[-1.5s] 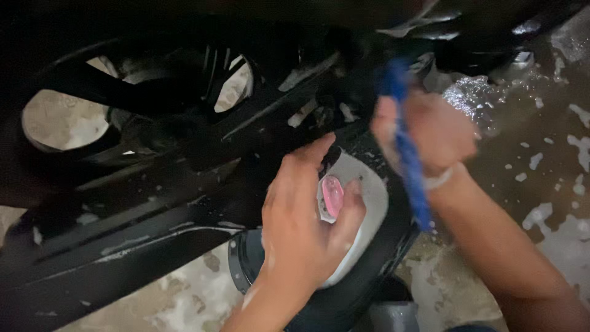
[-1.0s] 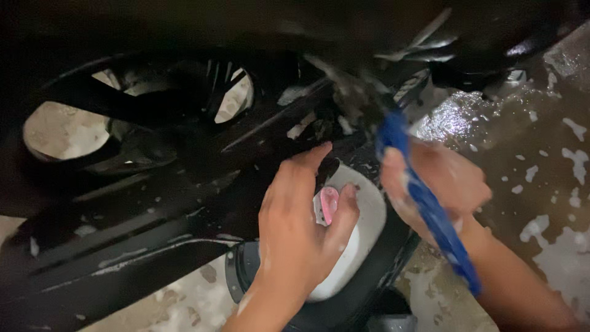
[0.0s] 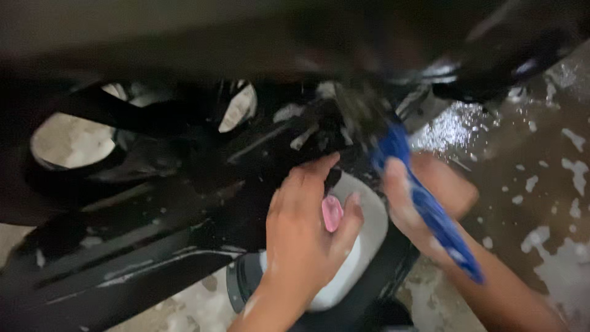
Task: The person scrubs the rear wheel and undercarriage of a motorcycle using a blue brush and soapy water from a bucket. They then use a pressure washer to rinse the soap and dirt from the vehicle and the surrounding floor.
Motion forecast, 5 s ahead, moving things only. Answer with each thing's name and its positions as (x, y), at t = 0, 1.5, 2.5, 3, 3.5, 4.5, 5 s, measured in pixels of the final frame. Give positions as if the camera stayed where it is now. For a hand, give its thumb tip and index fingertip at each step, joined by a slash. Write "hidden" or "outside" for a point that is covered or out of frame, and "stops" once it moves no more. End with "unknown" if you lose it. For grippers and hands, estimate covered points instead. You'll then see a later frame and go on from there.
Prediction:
blue-handled brush: (406, 175) (364, 162) (378, 147) (343, 101) (351, 119) (432, 144) (402, 176)
left hand: (354, 199)/(332, 155) (362, 212)/(330, 161) (346, 214)/(312, 166) (346, 209)/(313, 161) (349, 208)/(316, 158) (362, 200)/(333, 162) (369, 198)/(346, 162)
right hand: (389, 163)/(392, 159) (354, 158)/(368, 141) (345, 115)/(351, 115) (304, 87)/(312, 84) (343, 125)/(347, 116) (427, 147)/(429, 149) (414, 168)/(415, 168)

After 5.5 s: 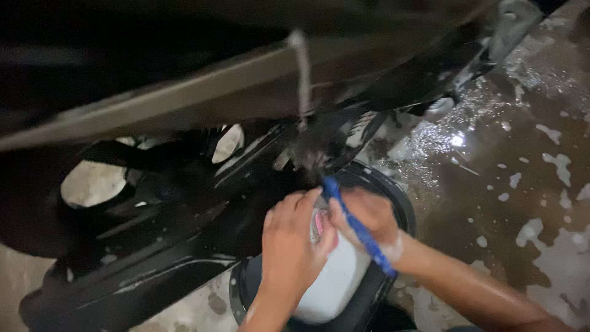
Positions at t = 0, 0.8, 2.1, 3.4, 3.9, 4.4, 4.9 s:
blue-handled brush: (339, 201) (365, 189) (382, 209) (391, 184) (360, 181) (363, 213) (357, 197)
left hand: (326, 218)/(317, 189) (337, 218)/(321, 194) (338, 239)/(327, 217) (365, 244)/(352, 221) (346, 233)/(336, 213) (343, 230)/(329, 213) (338, 234)/(324, 213)
right hand: (336, 197)/(343, 199) (360, 186)/(366, 182) (370, 214)/(377, 214) (391, 179)/(391, 178) (366, 182)/(370, 193) (359, 201)/(365, 213) (357, 212)/(363, 205)

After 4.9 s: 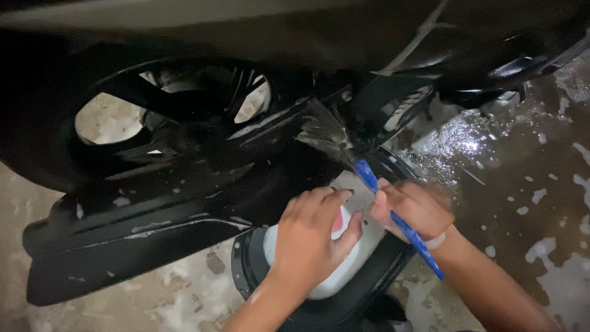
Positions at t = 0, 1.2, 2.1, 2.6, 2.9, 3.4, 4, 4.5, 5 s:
blue-handled brush: (376, 184) (367, 209) (391, 213) (381, 206) (367, 201) (389, 212) (369, 202) (356, 206) (376, 198)
left hand: (358, 219)/(347, 195) (358, 209)/(344, 187) (352, 212)/(337, 185) (353, 216)/(340, 193) (356, 221)/(343, 196) (352, 217)/(338, 190) (356, 217)/(344, 197) (360, 231)/(353, 214) (358, 226)/(348, 205)
right hand: (374, 200)/(381, 194) (368, 208)/(372, 213) (387, 209)/(395, 215) (378, 201)/(385, 208) (367, 205)/(373, 214) (380, 202)/(386, 206) (371, 196)/(379, 204) (354, 213)/(354, 206) (373, 203)/(373, 203)

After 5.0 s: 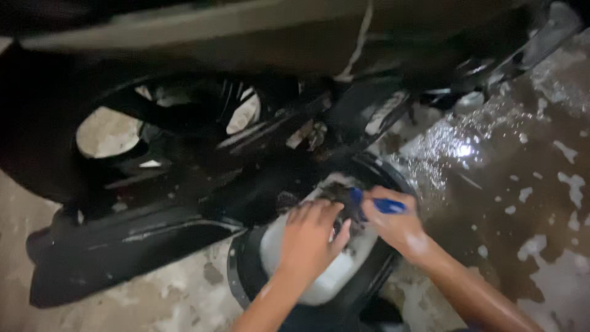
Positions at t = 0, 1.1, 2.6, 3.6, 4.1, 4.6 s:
blue-handled brush: (367, 200) (388, 202) (360, 191) (356, 211) (439, 162) (444, 162)
left hand: (349, 225)/(339, 205) (336, 215)/(328, 192) (335, 209)/(322, 190) (349, 234)/(344, 213) (389, 207)/(383, 184) (388, 188)/(382, 165)
right hand: (365, 205)/(364, 205) (386, 197)/(393, 207) (360, 195)/(365, 201) (353, 221)/(358, 218) (442, 160)/(440, 173) (443, 160)/(439, 169)

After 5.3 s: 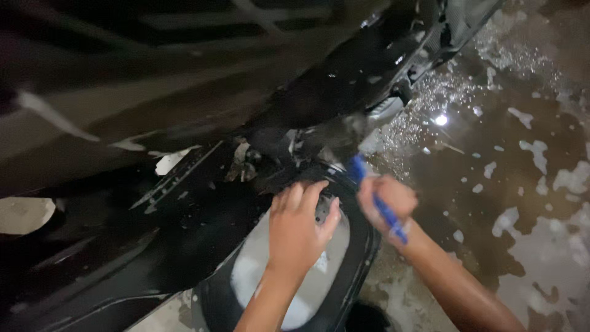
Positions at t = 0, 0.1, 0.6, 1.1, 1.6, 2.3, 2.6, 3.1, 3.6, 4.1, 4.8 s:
blue-handled brush: (365, 180) (383, 173) (376, 157) (358, 188) (344, 209) (385, 164) (381, 178) (336, 215) (348, 198) (357, 193) (358, 204)
left hand: (335, 202)/(324, 183) (335, 201)/(323, 180) (333, 196)/(321, 177) (330, 206)/(319, 187) (327, 213)/(315, 194) (348, 202)/(337, 181) (340, 203)/(328, 184) (321, 221)/(310, 203) (337, 225)/(327, 208) (358, 207)/(349, 192) (358, 217)/(347, 202)
right hand: (360, 176)/(365, 187) (376, 175)/(377, 185) (377, 151)/(377, 156) (360, 181)/(365, 191) (347, 212)/(355, 222) (384, 169)/(389, 181) (382, 178)/(385, 188) (338, 219)/(342, 226) (340, 198)/(346, 199) (358, 202)/(364, 192) (357, 215)/(358, 207)

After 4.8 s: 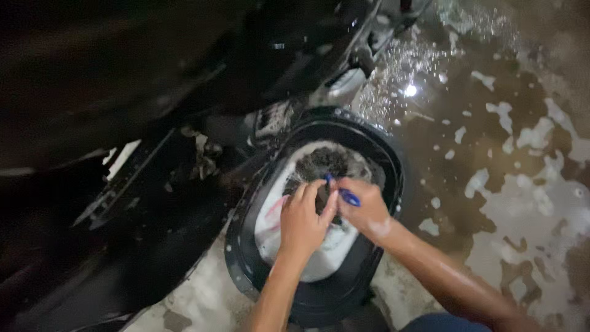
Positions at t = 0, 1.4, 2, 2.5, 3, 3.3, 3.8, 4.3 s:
blue-handled brush: (335, 185) (331, 168) (344, 192) (355, 163) (353, 167) (341, 154) (339, 147) (320, 197)
left hand: (335, 198)/(323, 184) (324, 181)/(310, 165) (321, 193)/(305, 173) (329, 198)/(309, 169) (317, 196)/(300, 171) (318, 196)/(302, 169) (317, 195)/(301, 172) (309, 209)/(297, 191)
right hand: (335, 196)/(335, 188) (331, 177)/(337, 178) (350, 194)/(353, 188) (357, 156)/(357, 164) (355, 164)/(358, 166) (345, 149)/(347, 155) (344, 147)/(348, 158) (317, 208)/(318, 196)

